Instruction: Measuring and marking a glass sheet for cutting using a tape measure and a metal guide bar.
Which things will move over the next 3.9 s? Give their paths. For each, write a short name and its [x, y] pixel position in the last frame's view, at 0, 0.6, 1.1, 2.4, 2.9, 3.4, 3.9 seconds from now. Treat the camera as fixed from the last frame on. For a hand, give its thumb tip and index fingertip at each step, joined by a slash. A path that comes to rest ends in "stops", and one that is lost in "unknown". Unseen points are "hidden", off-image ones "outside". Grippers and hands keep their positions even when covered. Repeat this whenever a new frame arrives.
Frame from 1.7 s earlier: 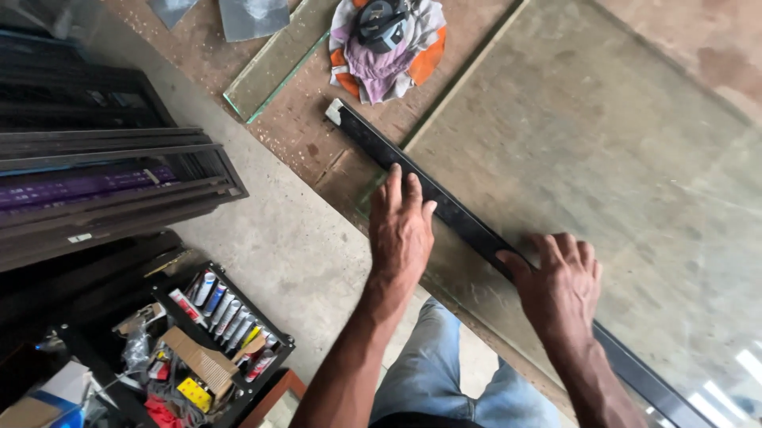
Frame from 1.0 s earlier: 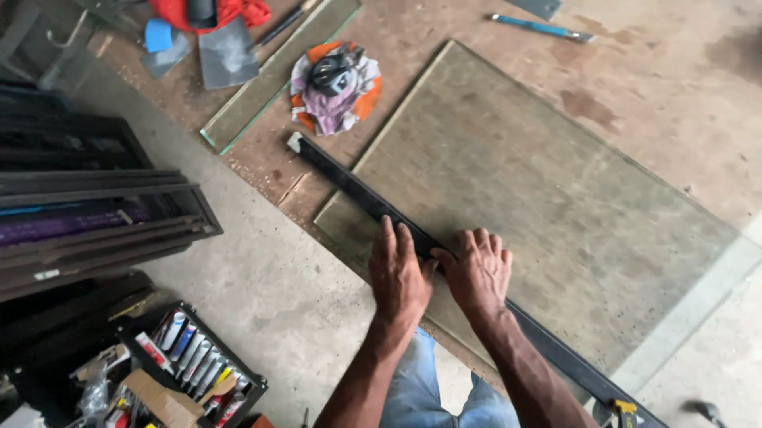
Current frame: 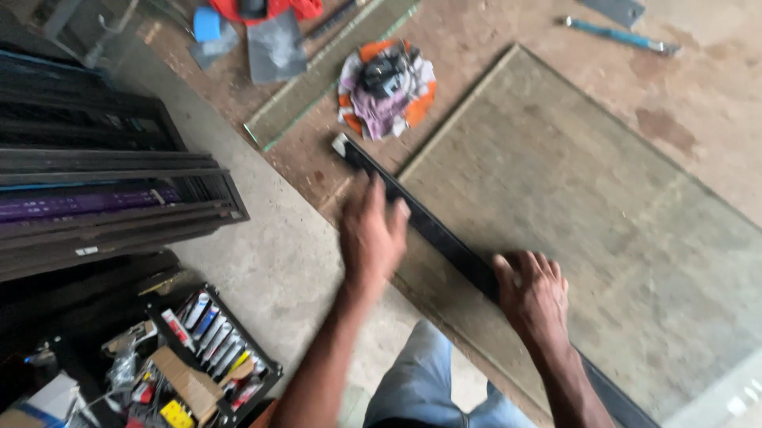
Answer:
long black metal guide bar: [524, 319] [526, 293] stops
black pen-style glass cutter with brass end: [335, 18] [335, 18] [382, 66] outside outside hidden outside
left hand: [403, 199]/[380, 173] [327, 14]/[329, 9] [393, 78]/[391, 82] outside outside outside outside
right hand: [497, 261]/[507, 263] [566, 265]/[570, 255] [568, 291]/[571, 267] outside outside unknown

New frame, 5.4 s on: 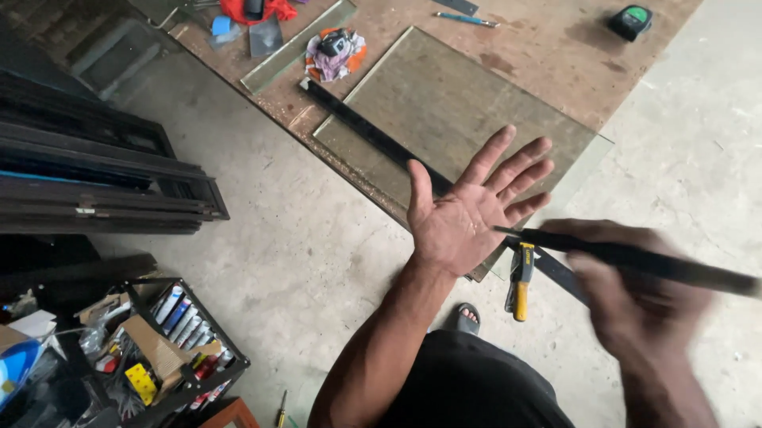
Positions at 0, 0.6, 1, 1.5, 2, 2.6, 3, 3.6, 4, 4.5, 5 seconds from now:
black pen-style glass cutter with brass end: [631, 257] [560, 266] [507, 235] [496, 263] [543, 239] [536, 202] [526, 165] [377, 92] [353, 93] [352, 95] [346, 94]
left hand: [411, 162]/[515, 130] [482, 234]/[487, 227] [455, 208]/[459, 204] [452, 247]/[455, 244] [432, 182]/[408, 164] [415, 174]/[387, 151] [420, 187]/[386, 150] [408, 184]/[383, 146] [399, 182]/[384, 149] [399, 180]/[383, 149] [394, 176]/[383, 150]
right hand: [554, 253]/[562, 233] [526, 258]/[515, 239] [480, 213]/[465, 209] [477, 238]/[463, 239] [524, 227]/[502, 233] [514, 217]/[508, 196] [517, 163]/[499, 164] [362, 90]/[361, 96] [342, 93]/[339, 101] stops

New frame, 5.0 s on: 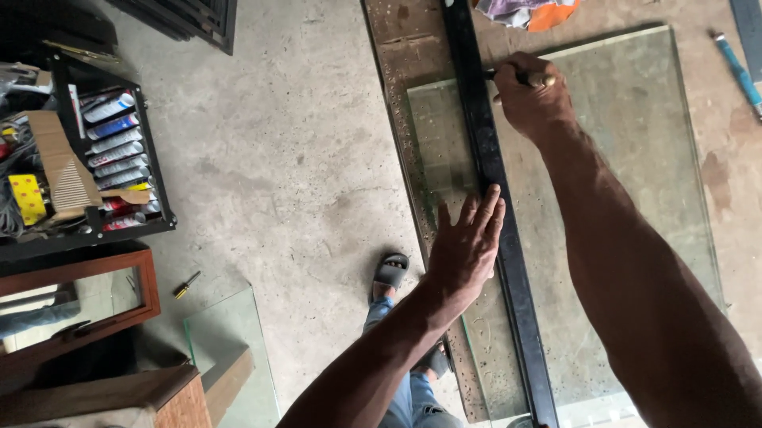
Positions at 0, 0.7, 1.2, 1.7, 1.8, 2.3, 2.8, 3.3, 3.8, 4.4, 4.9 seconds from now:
long black metal guide bar: [508, 244] [508, 244] [508, 244] [508, 244] [508, 244] [508, 244] [508, 244] [508, 244] [496, 275] [493, 253] [496, 254]
black pen-style glass cutter with brass end: [522, 77] [522, 89] [544, 188] [562, 281] [567, 303] [590, 408] outside outside outside outside outside
left hand: [484, 236]/[501, 199] [484, 251]/[503, 198] [494, 225]/[508, 203] [479, 265]/[503, 198] [485, 267]/[503, 193] [491, 268]/[504, 192] [492, 269]/[503, 195] [490, 269]/[504, 203] [511, 371]/[488, 338] outside outside
right hand: [508, 71]/[492, 80] [509, 81]/[495, 85] [530, 172]/[519, 166] [546, 269]/[537, 255] [555, 292]/[543, 277] [580, 392]/[562, 368] outside outside outside outside outside

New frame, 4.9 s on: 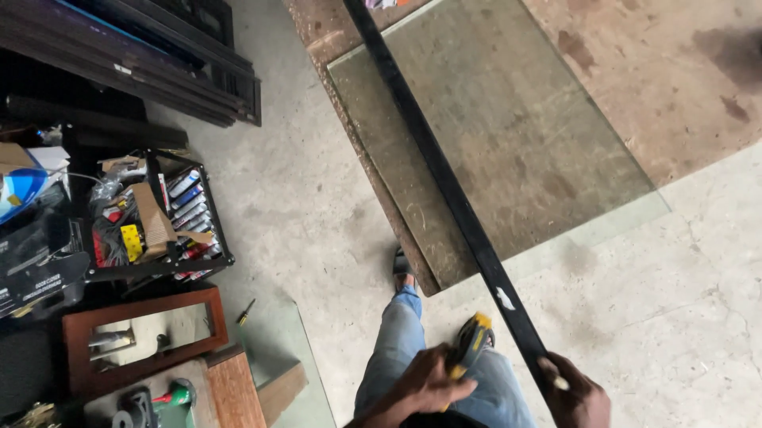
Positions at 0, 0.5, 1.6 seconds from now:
long black metal guide bar: [446, 181] [489, 37] outside
black pen-style glass cutter with brass end: [555, 376] [594, 174] outside
yellow and black spring clamp: [468, 351] [327, 75] outside
left hand: [475, 376]/[462, 363] [342, 99]/[328, 99] outside
right hand: [544, 361]/[547, 355] [577, 167]/[585, 159] outside

